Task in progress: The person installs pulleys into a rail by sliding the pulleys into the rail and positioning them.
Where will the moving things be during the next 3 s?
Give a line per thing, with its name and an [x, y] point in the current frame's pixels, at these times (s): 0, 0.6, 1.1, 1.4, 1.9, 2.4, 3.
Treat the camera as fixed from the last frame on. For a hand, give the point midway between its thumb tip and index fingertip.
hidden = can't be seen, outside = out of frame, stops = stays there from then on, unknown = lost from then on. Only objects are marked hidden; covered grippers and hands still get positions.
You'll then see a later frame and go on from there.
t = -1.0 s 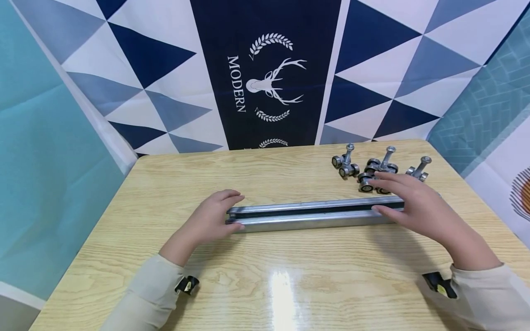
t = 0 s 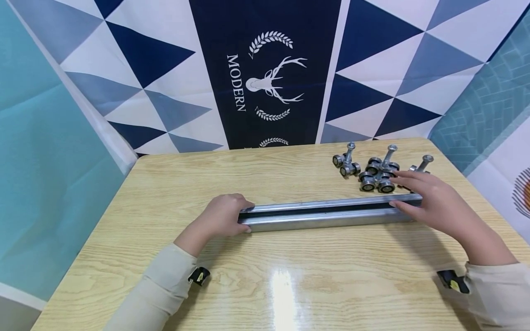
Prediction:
right hand: [403, 195] [418, 184] [427, 175] [430, 170] [434, 166] [431, 162] [432, 162]

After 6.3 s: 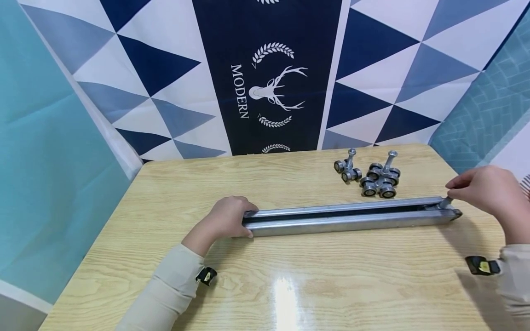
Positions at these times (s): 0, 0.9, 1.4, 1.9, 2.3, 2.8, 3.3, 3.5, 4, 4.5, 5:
metal four-wheel pulley: [443, 206] [430, 206] [425, 206] [419, 206] [412, 207] [405, 208] [396, 208] [394, 209] [387, 209] [379, 210] [371, 210]
right hand: [460, 193] [441, 195] [434, 195] [429, 195] [422, 196] [414, 197] [405, 197] [401, 197] [395, 198] [386, 199] [377, 200]

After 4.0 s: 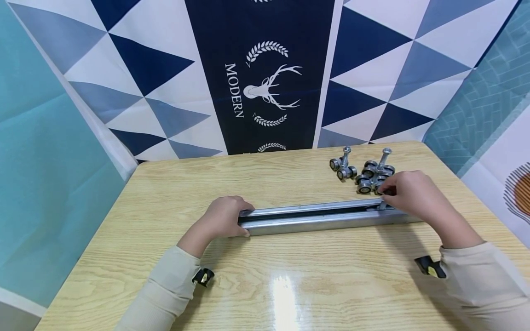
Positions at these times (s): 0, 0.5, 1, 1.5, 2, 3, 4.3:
metal four-wheel pulley: [382, 206] [374, 207] [365, 208] [359, 209] [352, 209] [339, 211] [327, 212]
right hand: [389, 195] [381, 197] [372, 198] [365, 198] [356, 199] [343, 200] [331, 200]

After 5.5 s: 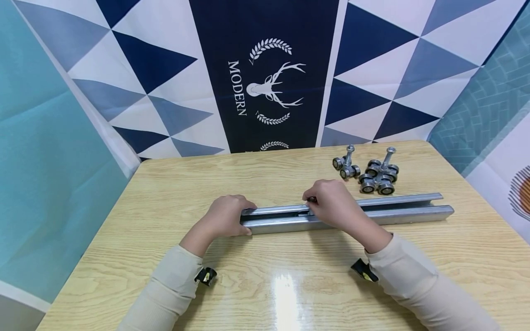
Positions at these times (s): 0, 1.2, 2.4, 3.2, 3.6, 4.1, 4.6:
metal four-wheel pulley: [311, 213] [298, 214] [287, 214] [281, 215] [277, 215] [270, 215] [264, 216]
left hand: [262, 221] [256, 221] [245, 222] stops
right hand: [314, 202] [301, 204] [290, 205] [283, 205] [279, 206] [273, 207] [266, 207]

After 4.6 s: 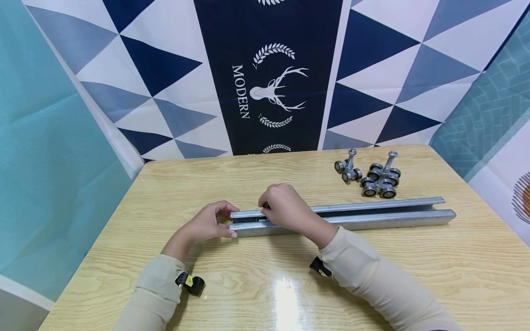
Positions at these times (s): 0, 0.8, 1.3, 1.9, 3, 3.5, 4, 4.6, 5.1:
metal four-wheel pulley: [266, 218] [255, 220] [250, 220] [251, 218] [256, 217] stops
right hand: [269, 209] [259, 210] [256, 212] [256, 210] [292, 206] [323, 204] [350, 192] [370, 180] [382, 173]

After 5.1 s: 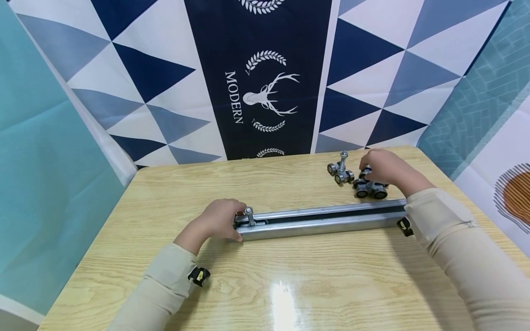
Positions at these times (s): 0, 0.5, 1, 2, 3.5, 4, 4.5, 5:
metal four-wheel pulley: [371, 188] [371, 187] [372, 189] [412, 183] hidden hidden [443, 205] [429, 206]
right hand: [373, 174] [383, 174] [383, 177] [422, 169] unknown

